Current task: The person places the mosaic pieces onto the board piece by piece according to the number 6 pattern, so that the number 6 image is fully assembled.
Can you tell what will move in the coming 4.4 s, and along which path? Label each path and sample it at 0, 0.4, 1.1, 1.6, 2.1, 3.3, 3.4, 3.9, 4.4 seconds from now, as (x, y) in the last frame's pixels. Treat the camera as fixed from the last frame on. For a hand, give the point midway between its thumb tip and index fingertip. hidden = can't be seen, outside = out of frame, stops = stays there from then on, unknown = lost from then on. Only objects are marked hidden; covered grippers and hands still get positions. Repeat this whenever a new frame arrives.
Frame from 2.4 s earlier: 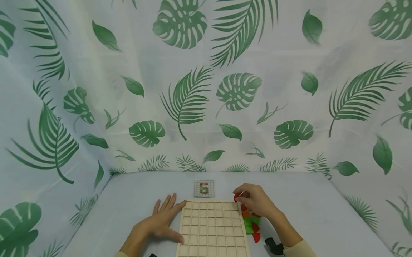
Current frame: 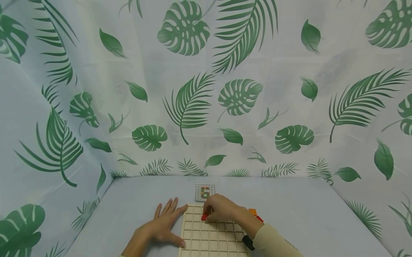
orange square mosaic piece: (253, 212) (253, 212) (253, 212) (253, 212) (253, 212) (254, 206) (253, 206) (250, 201) (240, 200)
right hand: (211, 218) (211, 219) (221, 206) (241, 199) (251, 202) (256, 211) (255, 210) (253, 204) (243, 201)

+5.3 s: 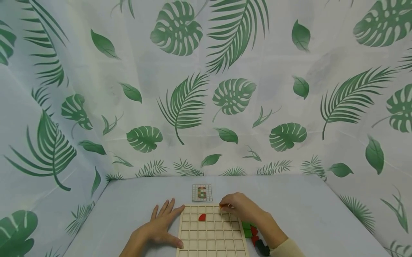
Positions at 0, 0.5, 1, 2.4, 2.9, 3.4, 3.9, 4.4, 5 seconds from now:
orange square mosaic piece: (224, 207) (214, 212) (210, 215) stops
right hand: (227, 208) (218, 215) (216, 219) (217, 210) (230, 201) (242, 199) (248, 202) (247, 209) (249, 210)

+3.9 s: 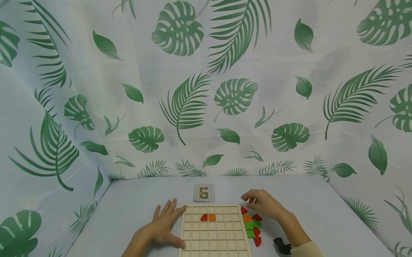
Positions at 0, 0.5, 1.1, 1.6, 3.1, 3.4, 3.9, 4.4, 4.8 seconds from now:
red quarter-circle mosaic piece: (243, 211) (243, 211) (245, 210) (248, 207) (221, 212) (220, 214) stops
right hand: (250, 202) (249, 209) (251, 210) (253, 209) (226, 210) (225, 212) (224, 214) (223, 216) (223, 217)

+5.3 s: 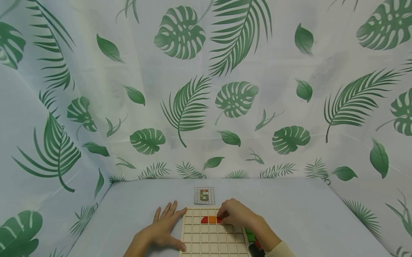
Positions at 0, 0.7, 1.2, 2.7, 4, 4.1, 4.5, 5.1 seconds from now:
green square mosaic piece: (249, 229) (249, 229) (249, 229) (248, 226) (249, 216) (248, 215) (239, 208) (218, 209)
right hand: (225, 221) (237, 214) (247, 215) (255, 226) (255, 215) (253, 212) (243, 207) (222, 209)

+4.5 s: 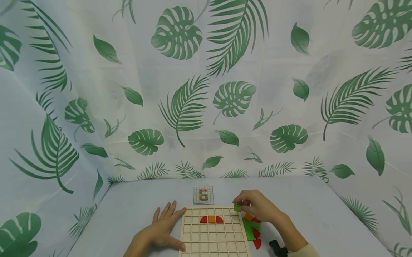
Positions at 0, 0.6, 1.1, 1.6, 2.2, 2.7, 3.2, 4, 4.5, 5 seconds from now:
green square mosaic piece: (238, 207) (217, 208) (206, 215) (204, 223) (204, 227) stops
right hand: (242, 206) (221, 208) (211, 214) (209, 220) (210, 225) (210, 223) (209, 223) (209, 228) (211, 220) (229, 210)

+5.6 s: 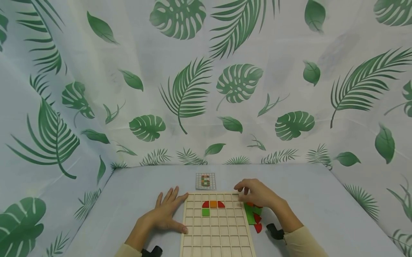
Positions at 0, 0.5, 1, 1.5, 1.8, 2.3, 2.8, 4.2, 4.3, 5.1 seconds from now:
orange square mosaic piece: (250, 203) (250, 203) (250, 203) (249, 203) (249, 203) (244, 197) (229, 200) (208, 214) (208, 215) (206, 221)
right hand: (243, 193) (249, 195) (254, 200) (254, 204) (255, 203) (248, 197) (234, 199) (213, 212) (213, 212) (212, 218)

